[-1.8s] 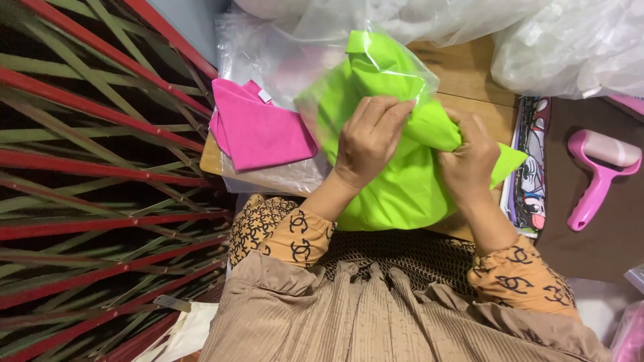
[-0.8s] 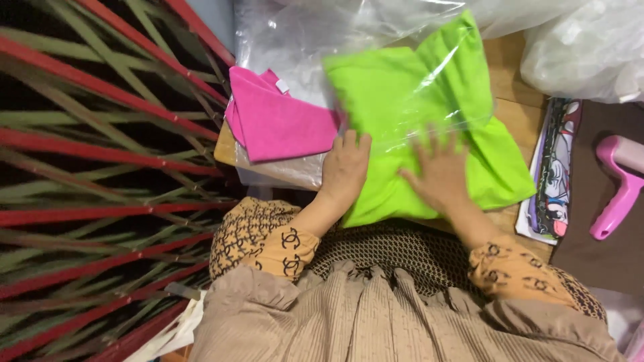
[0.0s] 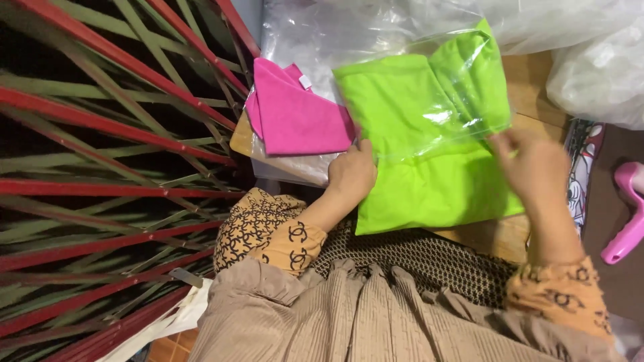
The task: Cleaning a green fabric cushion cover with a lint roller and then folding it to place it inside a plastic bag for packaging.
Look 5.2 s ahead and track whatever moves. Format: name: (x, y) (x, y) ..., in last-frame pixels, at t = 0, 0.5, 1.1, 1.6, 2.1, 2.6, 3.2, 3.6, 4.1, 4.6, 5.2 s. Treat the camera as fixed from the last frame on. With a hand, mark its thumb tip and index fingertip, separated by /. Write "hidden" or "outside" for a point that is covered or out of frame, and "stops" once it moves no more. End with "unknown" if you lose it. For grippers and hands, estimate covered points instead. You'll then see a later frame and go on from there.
lime green cushion: (428, 136) (445, 138) (461, 151) (486, 147) (563, 90) (556, 105) (597, 117) (576, 89) (520, 135) (537, 125) (528, 118)
clear plastic zip bag: (423, 96) (435, 81) (469, 57) (497, 52) (484, 182) (511, 206) (557, 206) (487, 178) (425, 197) (451, 209) (444, 180)
left hand: (368, 158)/(359, 150) (378, 120)/(371, 114) (368, 90)/(361, 39) (385, 78)/(385, 17) (395, 91)/(404, 47) (438, 96)/(451, 77) (382, 103)/(469, 54) (417, 84)/(426, 70) (382, 77)/(400, 57) (381, 68)/(406, 52) (393, 61)/(419, 51)
right hand: (490, 140)/(496, 139) (521, 118)/(520, 104) (553, 114)/(543, 109) (576, 103)/(588, 98) outside outside outside outside (558, 248)/(589, 217) (636, 233)/(615, 197) (578, 240)/(579, 220)

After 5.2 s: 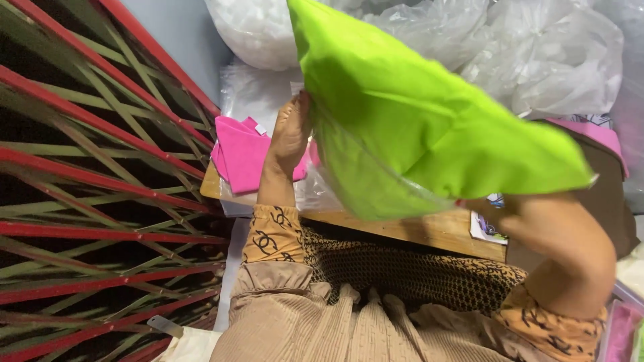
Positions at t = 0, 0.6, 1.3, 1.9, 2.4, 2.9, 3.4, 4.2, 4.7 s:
lime green cushion: (413, 121) (406, 123) (432, 136) (445, 138) (419, 150) (395, 150) (399, 157) (380, 165) (359, 171)
clear plastic zip bag: (367, 181) (400, 197) (430, 167) (438, 169) (416, 171) (392, 169) (396, 178) (380, 173) (360, 176)
left hand: (306, 97)/(325, 87) (289, 102)/(304, 82) (319, 95)/(329, 101) (325, 98)/(327, 89) (318, 97)/(318, 89) (292, 84)/(292, 78) (276, 84)/(274, 82) (267, 74)/(267, 72) (251, 81)/(249, 79)
right hand: (478, 207)/(476, 191) (515, 186)/(539, 180) (576, 140)/(599, 130) (593, 153)/(607, 147) (562, 160)/(572, 154) (525, 165)/(530, 156) (542, 169)/(551, 161) (522, 180)/(523, 175) (484, 191)/(489, 186)

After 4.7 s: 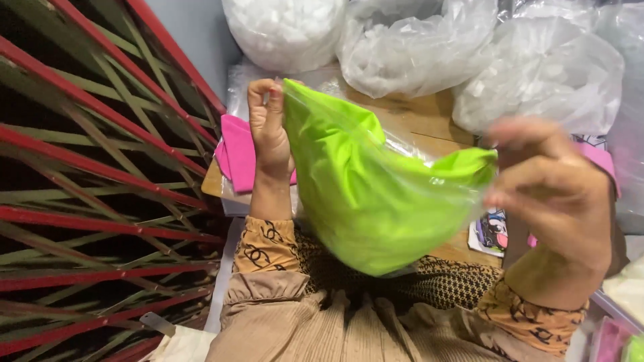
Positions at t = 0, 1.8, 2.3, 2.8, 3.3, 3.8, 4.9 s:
lime green cushion: (377, 186) (444, 129) (493, 160) (486, 152) (404, 167) (400, 159) (394, 166)
clear plastic zip bag: (377, 191) (458, 133) (493, 163) (489, 155) (409, 171) (405, 162) (398, 171)
left hand: (278, 93)/(276, 91) (413, 62)/(418, 53) (326, 112)/(315, 70) (363, 189)/(349, 161) (395, 168)/(372, 143) (394, 173)/(380, 152) (378, 172)/(372, 184)
right hand: (497, 214)/(502, 210) (526, 215)/(569, 157) (608, 166)/(596, 162) (608, 165)/outside (437, 174)/(460, 156) (399, 182)/(416, 162) (415, 217)/(408, 191)

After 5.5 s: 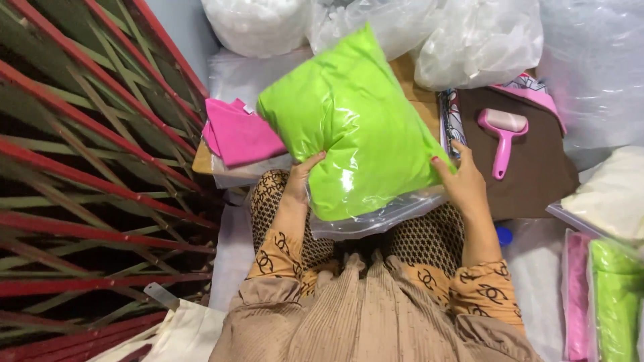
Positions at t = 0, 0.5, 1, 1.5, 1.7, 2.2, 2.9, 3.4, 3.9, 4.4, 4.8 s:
lime green cushion: (354, 131) (352, 97) (352, 104) (353, 104) (353, 103) (341, 104) (333, 112) (333, 119) (340, 114) (336, 128) (330, 112)
clear plastic zip bag: (357, 139) (355, 103) (354, 111) (355, 109) (355, 108) (343, 110) (335, 116) (334, 123) (342, 118) (337, 132) (331, 115)
left hand: (323, 155)/(321, 145) (343, 128)/(323, 114) (384, 204)/(382, 196) (368, 193)/(367, 184) (349, 176)/(353, 172) (356, 178)/(356, 174) (321, 155)/(323, 145) (338, 150)/(335, 133) (335, 158)/(313, 128) (338, 132)/(330, 113) (294, 140)/(296, 115)
right hand: (433, 157)/(454, 143) (400, 148)/(403, 133) (381, 177)/(372, 150) (376, 164)/(376, 163) (375, 157)/(377, 158) (361, 143)/(364, 142) (334, 161)/(338, 150) (335, 154)/(334, 135) (359, 146)/(383, 129) (339, 137)/(345, 118) (350, 132)/(367, 112)

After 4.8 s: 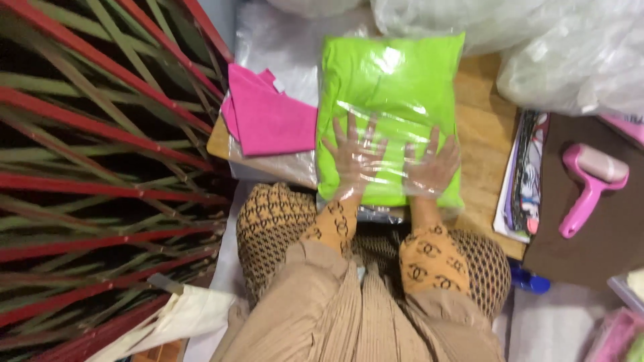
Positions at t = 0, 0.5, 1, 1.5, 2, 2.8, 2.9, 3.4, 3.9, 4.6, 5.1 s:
lime green cushion: (389, 121) (399, 115) (397, 119) (400, 126) (396, 124) (397, 130) (397, 146) (382, 134) (387, 137) (383, 132) (383, 122)
clear plastic zip bag: (389, 125) (399, 119) (398, 124) (399, 131) (396, 129) (397, 135) (398, 146) (382, 137) (387, 137) (383, 134) (383, 127)
left hand: (339, 146)/(349, 118) (382, 175)/(367, 144) (381, 174)/(372, 149) (376, 185)/(369, 165) (398, 190)/(402, 160) (407, 160)/(386, 124) (410, 166)/(406, 130) (391, 114)/(378, 91) (380, 107)/(365, 99) (382, 82)/(349, 64) (376, 128)/(357, 107)
right hand: (406, 147)/(433, 128) (407, 154)/(435, 133) (380, 190)/(380, 162) (378, 199)/(382, 172) (396, 175)/(398, 154) (394, 157)/(423, 140) (396, 165)/(406, 156) (385, 182)/(392, 163) (378, 102)/(393, 80) (393, 95)/(433, 71) (387, 129)/(405, 107)

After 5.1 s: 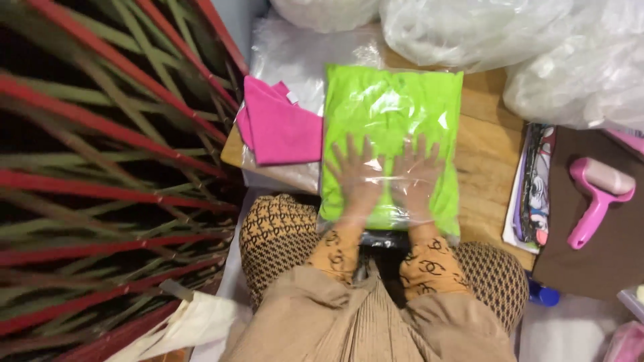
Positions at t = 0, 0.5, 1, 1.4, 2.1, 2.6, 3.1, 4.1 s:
lime green cushion: (390, 149) (401, 163) (402, 152) (425, 172) (444, 133) (440, 129) (438, 139) (446, 145)
clear plastic zip bag: (390, 154) (400, 168) (402, 156) (424, 178) (444, 137) (438, 133) (437, 142) (445, 148)
left hand: (384, 156)/(366, 135) (386, 195)/(370, 171) (445, 252)/(448, 233) (422, 184)/(396, 155) (367, 180)/(366, 169) (380, 181)/(380, 175) (407, 220)/(408, 219) (441, 215)/(449, 205)
right hand: (395, 156)/(412, 134) (399, 194)/(416, 172) (464, 196)/(474, 190) (460, 203)/(469, 178) (466, 164)/(473, 151) (409, 206)/(413, 198) (399, 198)/(400, 196) (456, 206)/(473, 184)

